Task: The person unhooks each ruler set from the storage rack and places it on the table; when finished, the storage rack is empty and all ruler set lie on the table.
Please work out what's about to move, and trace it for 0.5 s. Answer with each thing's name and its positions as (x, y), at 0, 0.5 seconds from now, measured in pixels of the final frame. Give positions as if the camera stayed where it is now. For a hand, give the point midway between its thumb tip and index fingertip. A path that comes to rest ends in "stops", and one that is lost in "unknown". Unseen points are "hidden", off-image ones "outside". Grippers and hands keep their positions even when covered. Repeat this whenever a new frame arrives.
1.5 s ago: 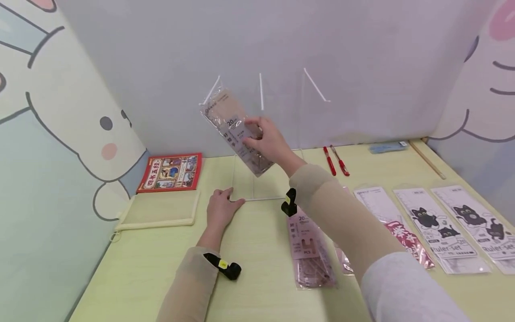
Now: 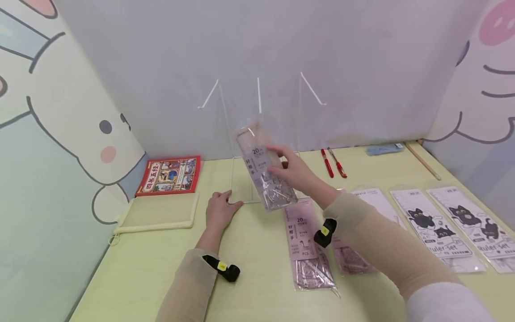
pink ruler set in clear packet: (265, 166) (273, 205)
right hand: (267, 158) (276, 194)

